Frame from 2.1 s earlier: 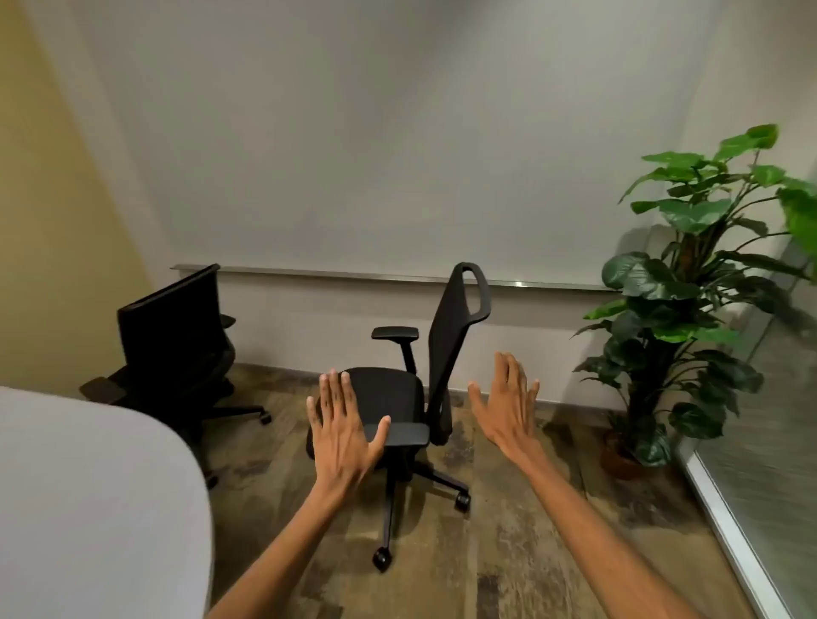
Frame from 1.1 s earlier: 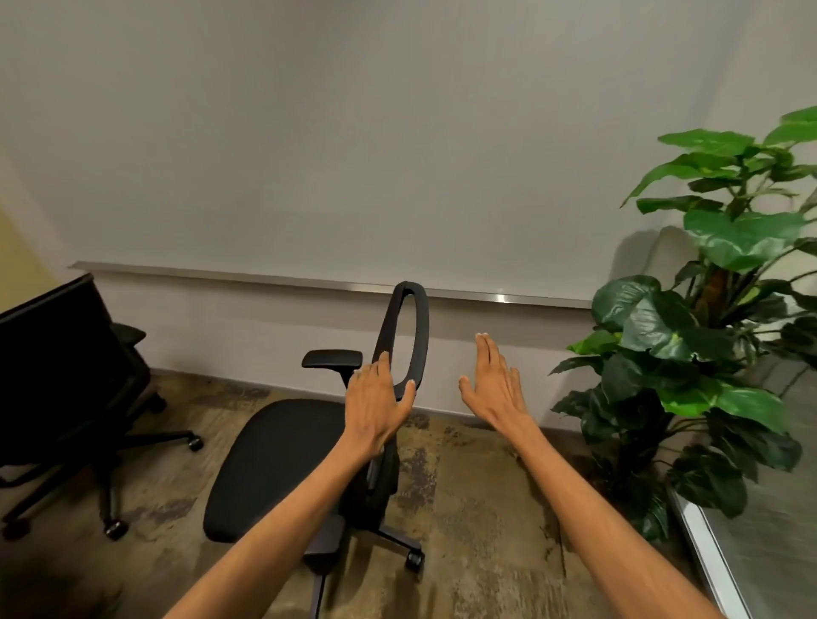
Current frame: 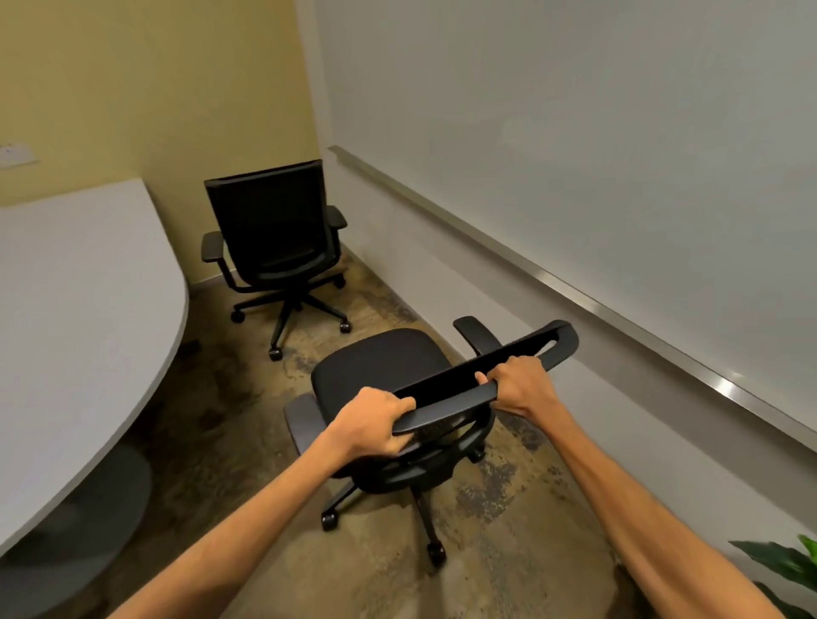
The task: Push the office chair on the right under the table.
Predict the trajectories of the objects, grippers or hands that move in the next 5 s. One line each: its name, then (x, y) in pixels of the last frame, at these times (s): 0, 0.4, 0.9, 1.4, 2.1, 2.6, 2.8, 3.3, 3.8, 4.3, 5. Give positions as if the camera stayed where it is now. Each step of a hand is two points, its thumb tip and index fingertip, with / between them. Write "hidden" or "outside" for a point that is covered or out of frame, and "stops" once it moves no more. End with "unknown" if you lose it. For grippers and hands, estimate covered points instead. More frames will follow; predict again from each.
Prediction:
black office chair: (408, 421) (401, 407) (370, 414) (319, 409) (277, 391) (272, 375) (262, 373) (224, 365) (205, 355) (176, 346) (197, 318)
left hand: (416, 429)/(404, 417) (379, 404)/(367, 402) (360, 405)/(350, 411) (303, 397)/(293, 403) (278, 356)/(266, 367) (274, 336)/(267, 349) (259, 335)/(250, 346) (197, 342)/(187, 350) (169, 341)/(165, 347) (133, 343)/(129, 349) (180, 296)/(139, 306)
right hand: (481, 375)/(507, 395) (446, 382)/(439, 366) (418, 370)/(409, 358) (359, 356)/(357, 349) (311, 315)/(310, 310) (286, 290)/(282, 296) (276, 289)/(275, 294) (224, 290)/(234, 290) (195, 287)/(198, 295) (164, 290)/(164, 298) (170, 273)/(169, 270)

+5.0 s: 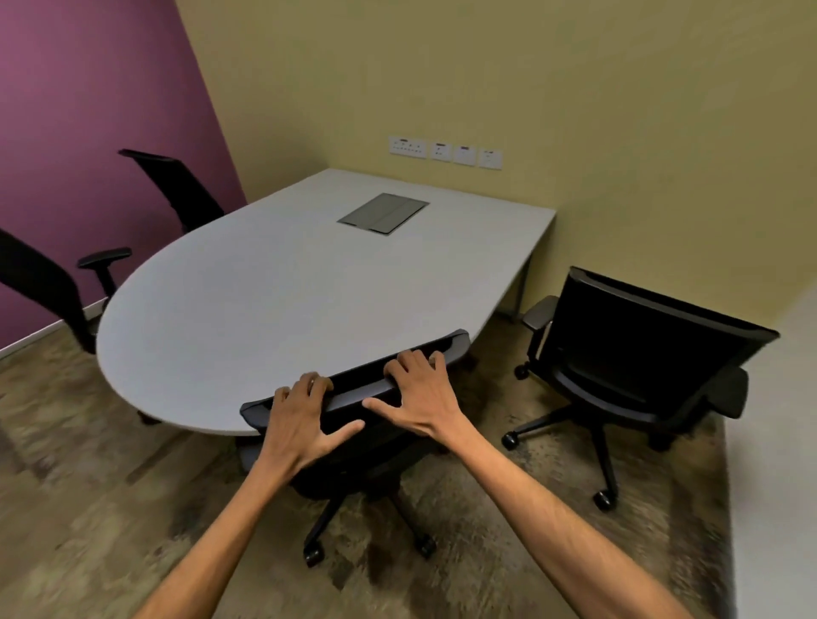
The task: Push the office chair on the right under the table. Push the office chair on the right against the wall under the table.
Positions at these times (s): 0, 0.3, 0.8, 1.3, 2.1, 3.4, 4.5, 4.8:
black office chair: (361, 447) (415, 395) stops
black office chair: (632, 364) (632, 364) (632, 364) (632, 364) (632, 351) (610, 313) (613, 269) (601, 260)
left hand: (359, 421)/(329, 396) (422, 380)/(395, 340) (599, 342)/(567, 302) (654, 306)/(629, 275) (618, 302)/(606, 302) (608, 289)/(601, 290) (617, 256)/(614, 259) (603, 247)/(598, 251)
right hand: (368, 394)/(392, 376) (464, 357)/(488, 335) (672, 333)/(710, 321) (695, 309)/(727, 303) (690, 319)/(695, 328) (673, 285)/(674, 286) (643, 241)/(640, 241) (622, 231)/(622, 231)

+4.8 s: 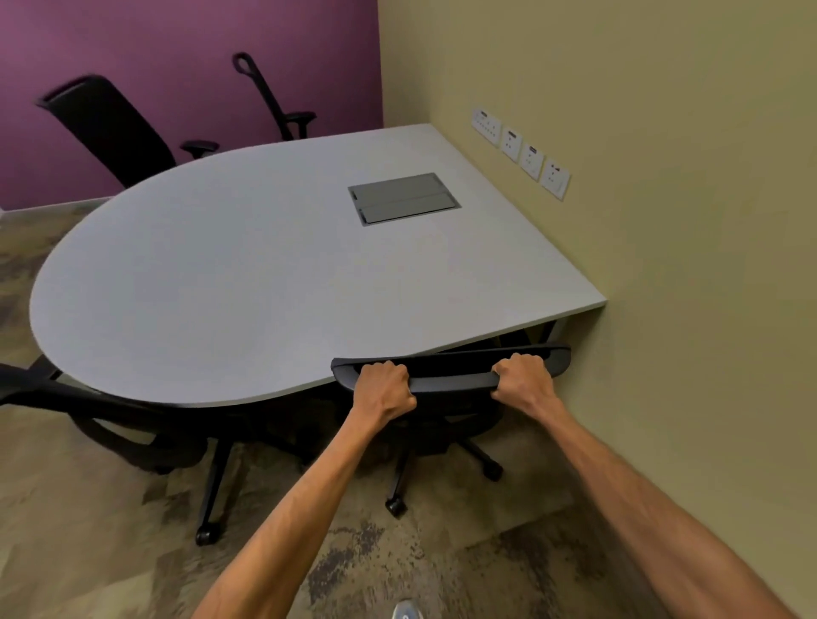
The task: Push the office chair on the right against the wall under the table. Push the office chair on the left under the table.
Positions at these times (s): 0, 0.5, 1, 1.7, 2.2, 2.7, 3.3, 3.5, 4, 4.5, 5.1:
black office chair: (440, 408) (433, 371) (440, 371) (473, 361) stops
left hand: (405, 392)/(395, 393) (408, 355)/(401, 360) (418, 351)/(409, 355) (394, 342)/(351, 320) (150, 442)/(64, 453) outside outside outside outside outside outside
right hand: (497, 387)/(502, 387) (487, 340)/(490, 334) (492, 331)/(498, 333) (418, 319)/(430, 288) (231, 370)/(236, 327) outside outside outside outside outside outside

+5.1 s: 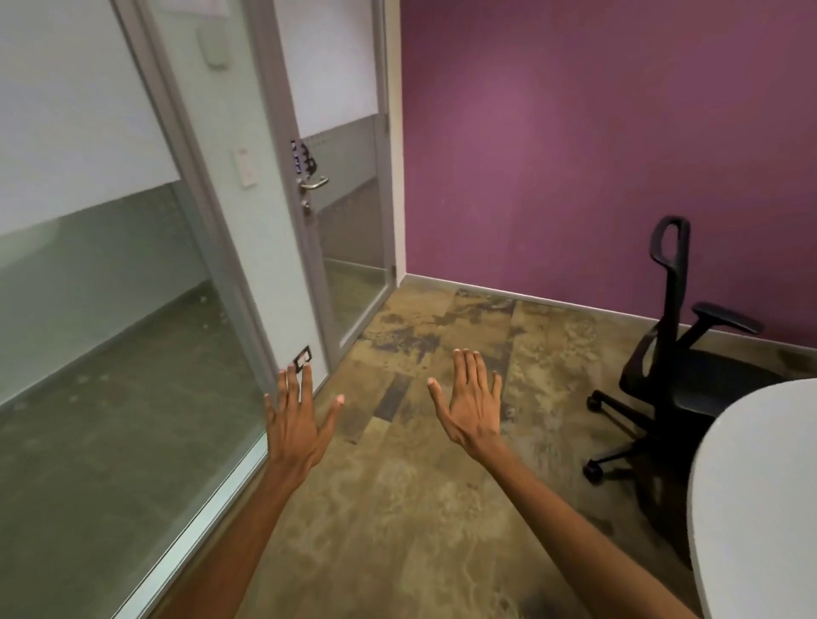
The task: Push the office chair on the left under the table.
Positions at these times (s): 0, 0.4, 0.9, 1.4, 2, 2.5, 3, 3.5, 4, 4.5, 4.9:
black office chair: (683, 364) (683, 364) (683, 364) (683, 364) (683, 364) (683, 364) (669, 344) (678, 346) (696, 349) (717, 360) (723, 364)
left hand: (338, 397)/(305, 367) (361, 295)/(341, 278) (403, 240)/(392, 225) (472, 200)/(466, 190) (552, 186)/(555, 181) (626, 208)/(643, 203) (655, 229)/(660, 227) (681, 230)/(683, 231) (721, 231)/(724, 237) (763, 242)/(767, 249) (785, 247)/(787, 254)
right hand: (435, 379)/(461, 351) (434, 288)/(459, 276) (459, 240)/(483, 235) (518, 205)/(541, 204) (596, 199)/(620, 206) (650, 223)/(668, 236) (651, 226)/(646, 242) (650, 236)/(648, 240) (676, 236)/(672, 238) (706, 241)/(701, 243) (723, 247)/(717, 250)

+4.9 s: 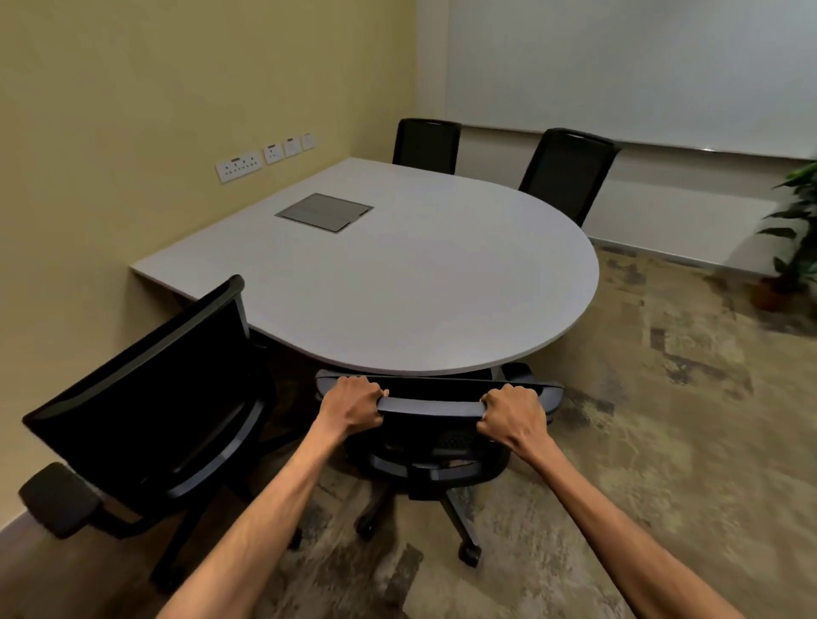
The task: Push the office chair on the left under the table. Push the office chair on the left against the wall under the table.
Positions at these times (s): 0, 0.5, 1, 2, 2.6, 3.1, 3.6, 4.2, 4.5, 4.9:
black office chair: (431, 440) (430, 429) (436, 407) (431, 385) stops
black office chair: (160, 415) (160, 415) (160, 415) (160, 415) (160, 415) (187, 410) (171, 411) (152, 418) (143, 413) (130, 385)
left hand: (384, 394)/(370, 402) (378, 378)/(363, 390) (389, 349)/(378, 358) (394, 369)/(361, 333) (200, 397)/(131, 382) (145, 375)/(110, 365) (130, 372)/(122, 380) (59, 385)/(54, 397) (39, 384)/(37, 388) (22, 350)/(18, 359)
right hand: (489, 417)/(496, 421) (484, 410)/(490, 413) (485, 371)/(492, 372) (434, 368)/(463, 336) (250, 374)/(270, 336) (175, 351)/(189, 313) (197, 330)/(198, 325) (149, 356)/(157, 353) (128, 358)/(135, 353) (96, 346)/(98, 344)

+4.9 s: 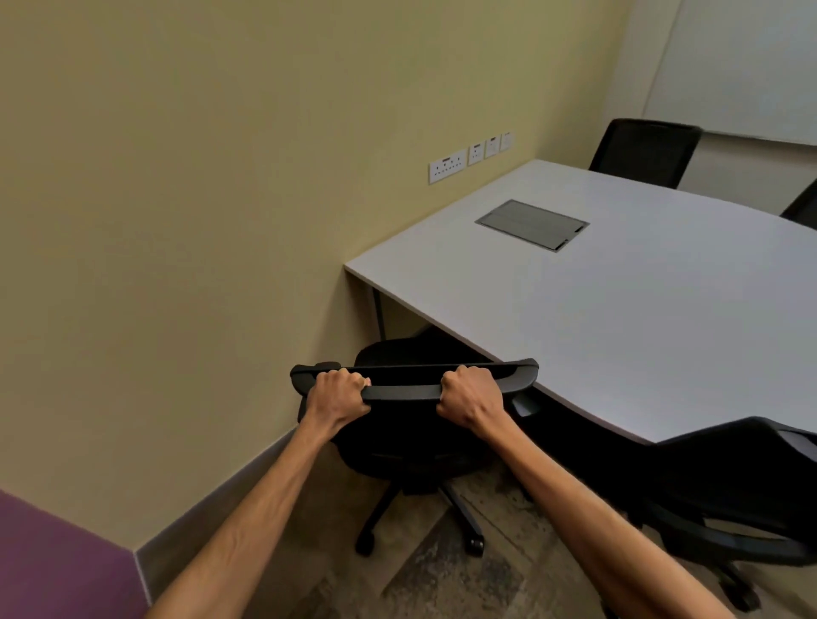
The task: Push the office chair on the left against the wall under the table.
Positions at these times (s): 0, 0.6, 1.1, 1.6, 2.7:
black office chair: (408, 421) (396, 350) (386, 309) (379, 284) (366, 277)
left hand: (367, 388)/(358, 395) (352, 319)/(343, 321) (354, 280)/(353, 280) (363, 260)/(368, 260) (369, 258)/(375, 240)
right hand: (446, 400)/(458, 401) (402, 334)/(406, 335) (398, 299)/(399, 300) (398, 279)/(396, 278) (384, 253)/(410, 255)

